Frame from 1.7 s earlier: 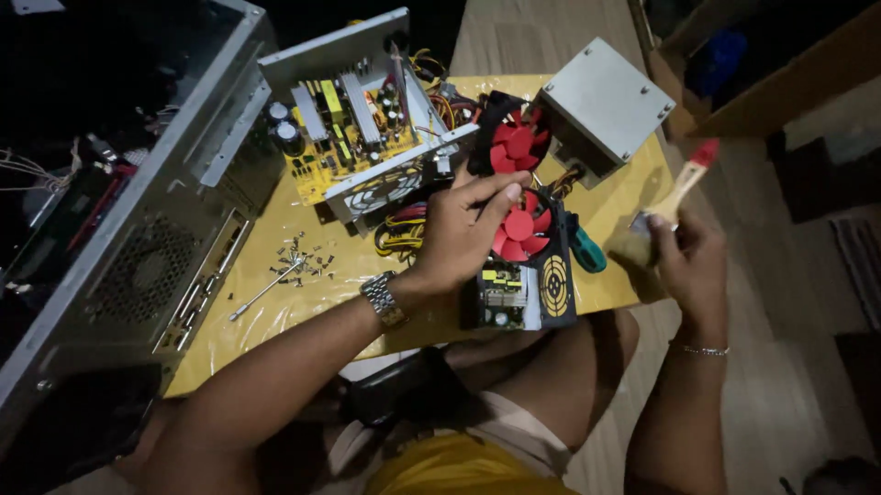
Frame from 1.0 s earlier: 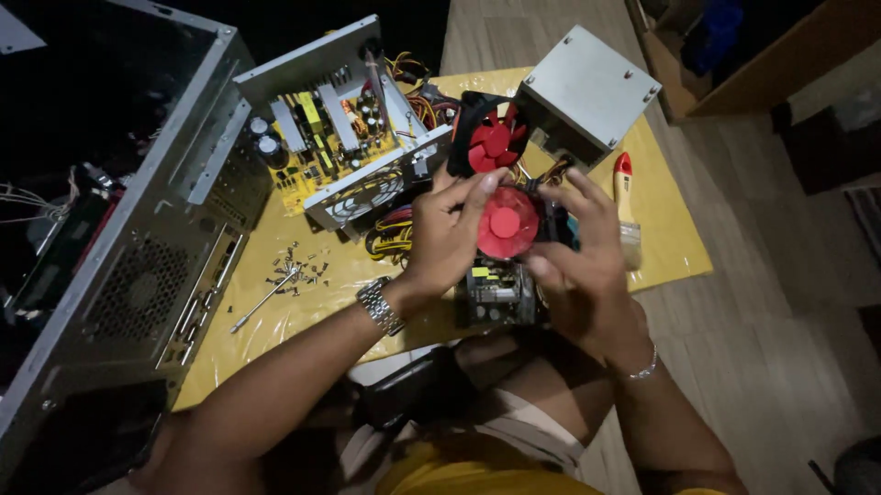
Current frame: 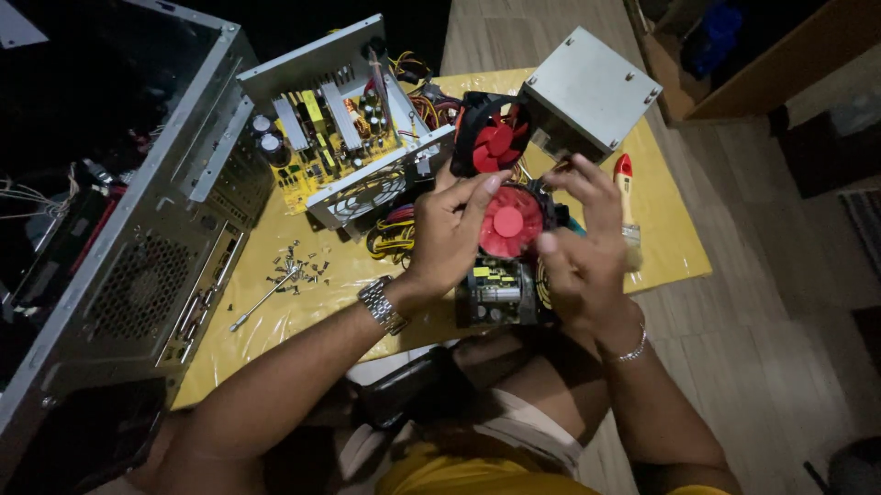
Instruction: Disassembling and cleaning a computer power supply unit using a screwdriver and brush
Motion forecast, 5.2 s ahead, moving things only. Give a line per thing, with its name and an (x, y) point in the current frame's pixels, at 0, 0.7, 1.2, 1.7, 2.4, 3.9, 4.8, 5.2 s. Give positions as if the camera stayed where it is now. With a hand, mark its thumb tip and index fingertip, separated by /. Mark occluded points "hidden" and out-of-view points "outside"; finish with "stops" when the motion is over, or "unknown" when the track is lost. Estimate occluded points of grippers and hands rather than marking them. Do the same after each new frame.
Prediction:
right hand: (543, 235)/(539, 249) (534, 230)/(522, 222) (546, 223)/(541, 246) (550, 221)/(542, 239) (546, 224)/(526, 207) (550, 218)/(534, 234) (544, 219)/(520, 219) (549, 218)/(523, 205)

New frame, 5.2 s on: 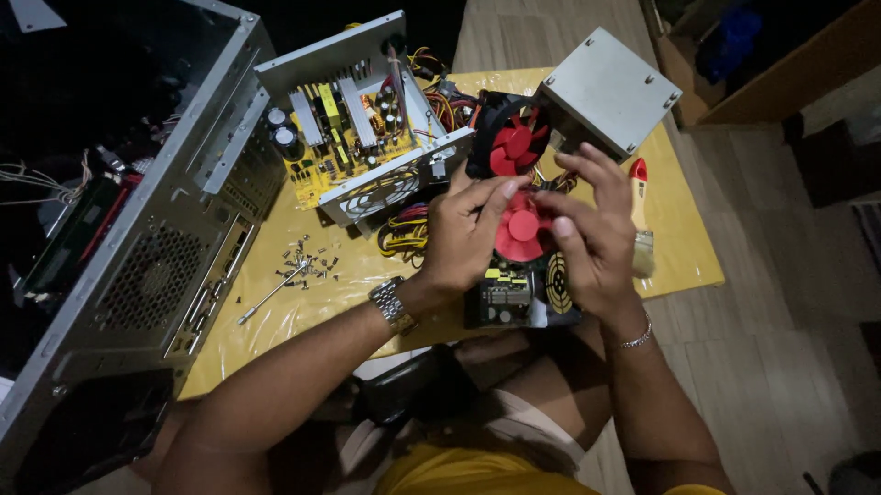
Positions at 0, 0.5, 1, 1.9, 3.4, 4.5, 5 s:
left hand: (510, 190)/(528, 179) (511, 190)/(530, 178) (527, 194)/(536, 178) (522, 187)/(535, 172) stops
right hand: (561, 218)/(535, 204) (583, 134)/(573, 104) (572, 116)/(560, 87) (574, 136)/(533, 116) (558, 143)/(530, 112) (554, 147)/(535, 158) (572, 134)/(549, 125)

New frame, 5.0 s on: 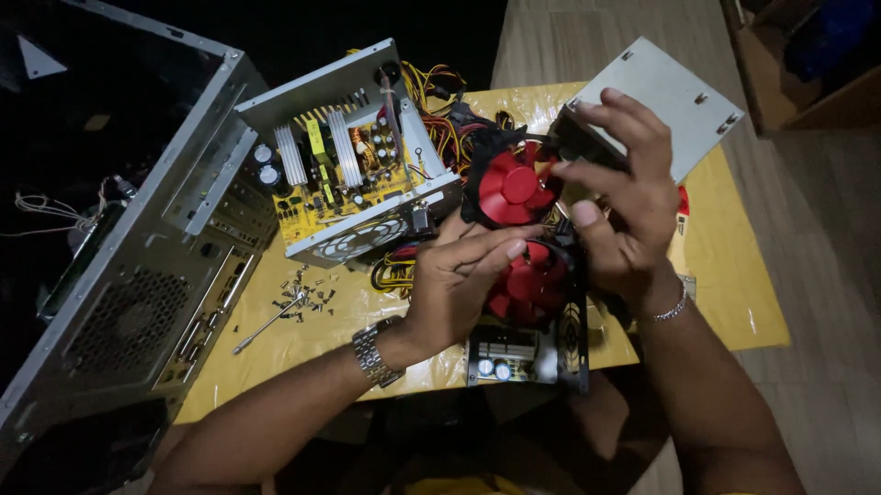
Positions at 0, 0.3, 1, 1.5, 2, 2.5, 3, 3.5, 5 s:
wooden paintbrush with red tip: (680, 249) (668, 255) (652, 263) (724, 251) (645, 200) (602, 172) (575, 207) (553, 236) (658, 180)
red-bladed fan in black frame: (516, 183) (518, 175) (527, 193) (520, 191) (532, 197) (499, 204) (449, 205) (477, 204) (501, 189)
red-bladed fan in black frame: (527, 282) (525, 271) (531, 285) (524, 282) (532, 293) (511, 305) (458, 318) (497, 299) (518, 285)
left hand: (518, 249)/(540, 234) (518, 242)/(531, 224) (524, 251)/(535, 235) (520, 248)/(529, 234) (527, 259)/(537, 245) (494, 270)/(501, 257) (447, 267)/(443, 246) (482, 264)/(489, 251) (504, 249)/(522, 241)
right hand: (569, 200)/(547, 180) (608, 165)/(601, 134) (632, 294)/(665, 276) (680, 283)/(717, 263) (581, 197)/(618, 183) (565, 197)/(584, 182) unknown

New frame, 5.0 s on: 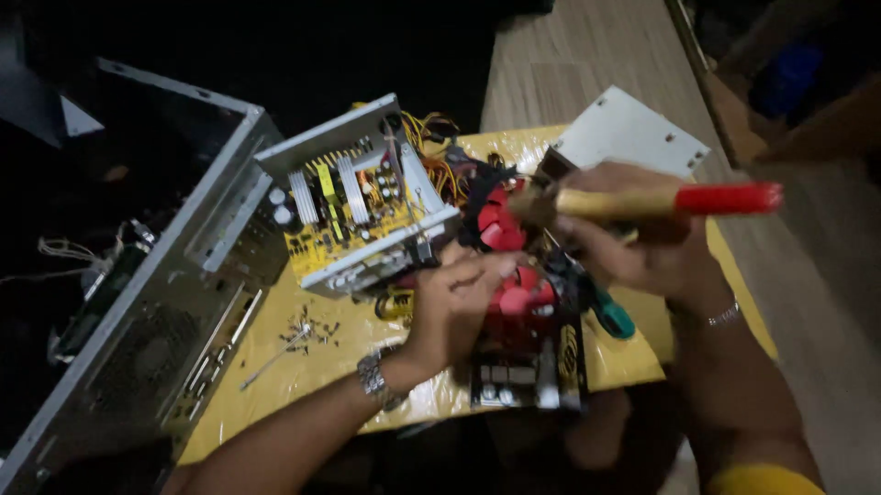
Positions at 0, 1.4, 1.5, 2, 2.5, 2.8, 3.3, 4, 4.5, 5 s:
wooden paintbrush with red tip: (633, 203) (573, 376) (594, 306) (567, 337) (553, 385) (663, 294) (640, 291) stops
red-bladed fan in black frame: (501, 217) (501, 229) (501, 229) (501, 229) (501, 229) (501, 229) (501, 229) (473, 138) (365, 205) (365, 205)
red-bladed fan in black frame: (520, 301) (513, 315) (513, 315) (512, 321) (516, 308) (514, 315) (518, 313) (506, 325) stops
left hand: (507, 269)/(521, 261) (494, 275)/(508, 264) (494, 276)/(510, 266) (499, 275)/(512, 267) (497, 275)/(510, 269) (498, 274)/(513, 267) (505, 275)/(516, 266) (501, 284)/(511, 278) (494, 288)/(507, 282) (501, 291)/(514, 281)
right hand: (559, 243)/(558, 211) (534, 347)/(533, 318) (535, 347)/(541, 315) (530, 345)/(513, 324) (531, 385)/(507, 350) (597, 336)/(598, 287) (653, 291)/(668, 269) (501, 130)/(494, 113) (397, 168)/(389, 163) (597, 304)/(589, 276)

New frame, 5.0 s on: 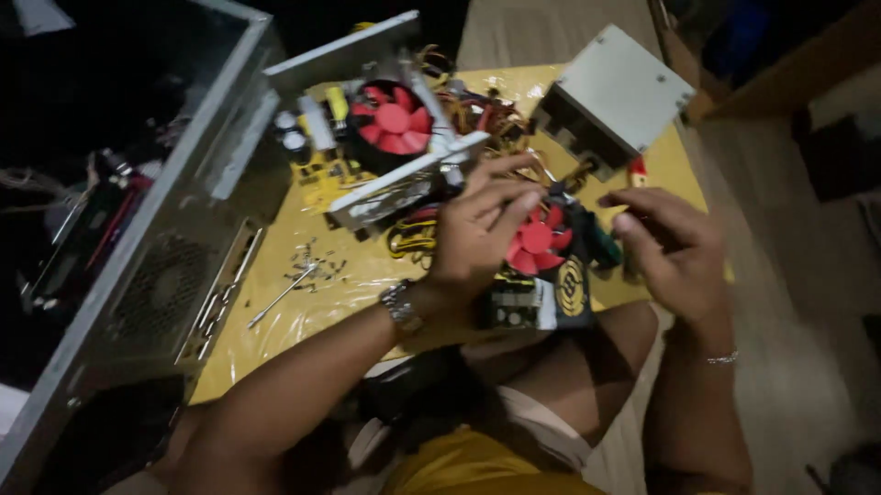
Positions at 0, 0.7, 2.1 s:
red-bladed fan in black frame: (537, 238) (571, 235) (543, 220)
open black power supply unit: (537, 289) (537, 289) (518, 266)
left hand: (536, 205)/(547, 197) (579, 296)/(563, 228) (469, 329)/(465, 298)
right hand: (617, 225)/(612, 198) (614, 237)/(618, 208) (495, 329)/(504, 298)

